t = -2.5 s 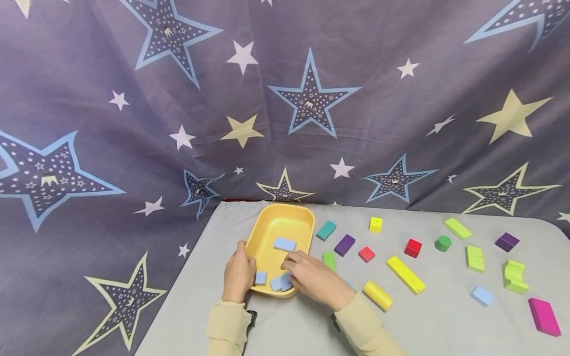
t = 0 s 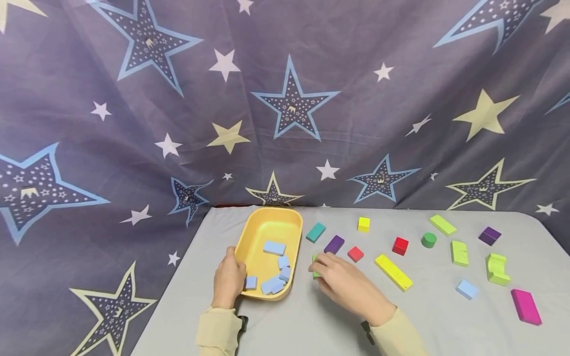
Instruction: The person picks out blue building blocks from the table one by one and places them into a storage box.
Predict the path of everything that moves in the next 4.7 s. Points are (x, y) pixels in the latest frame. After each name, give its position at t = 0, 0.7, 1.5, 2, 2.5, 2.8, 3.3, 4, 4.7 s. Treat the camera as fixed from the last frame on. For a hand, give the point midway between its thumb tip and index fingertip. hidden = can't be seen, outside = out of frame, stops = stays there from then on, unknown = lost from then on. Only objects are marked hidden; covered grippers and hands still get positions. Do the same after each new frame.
right hand: (307, 276) (327, 272) (346, 264) (363, 266) (383, 260) (402, 262) (421, 265) (445, 270) (457, 286)

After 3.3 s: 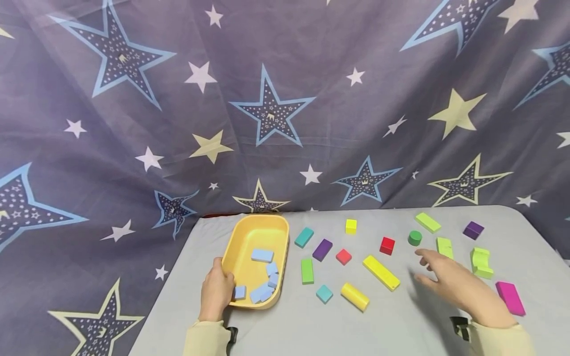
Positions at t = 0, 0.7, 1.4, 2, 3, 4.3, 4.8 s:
light blue rectangular block: hidden hidden (453, 283) (451, 282) (424, 265) (377, 247) (363, 247)
right hand: (405, 264) (430, 268) (442, 282) (439, 280) (414, 264) (368, 246) (354, 247)

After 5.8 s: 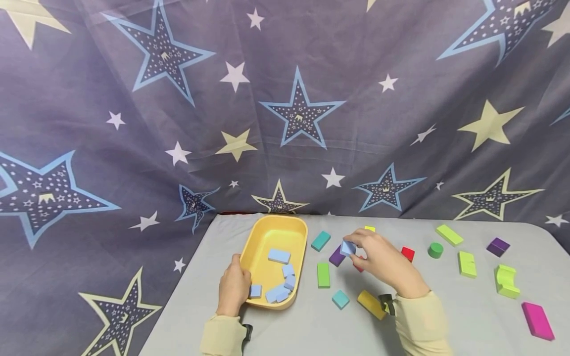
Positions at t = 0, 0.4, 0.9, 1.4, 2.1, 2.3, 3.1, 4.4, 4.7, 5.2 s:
light blue rectangular block: (348, 248) (341, 248) (327, 248) (316, 254) (303, 262) (301, 264) (285, 274) (280, 284) stops
right hand: (340, 247) (332, 248) (318, 249) (305, 254) (292, 263) (290, 265) (277, 275) (273, 279) (275, 279) (280, 280)

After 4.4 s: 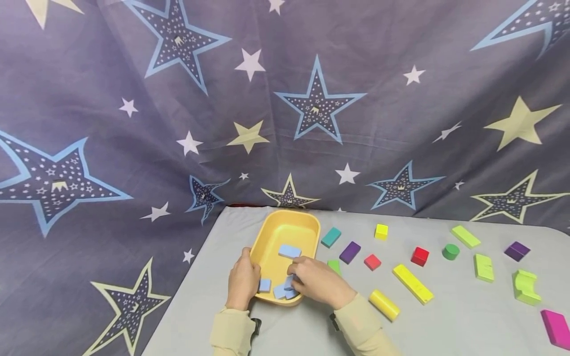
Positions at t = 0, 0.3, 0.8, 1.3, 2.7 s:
left hand: (248, 255) (247, 255) (246, 254) (248, 253) (286, 255)
right hand: (284, 277) (285, 277) (291, 279) (305, 277) (349, 282)

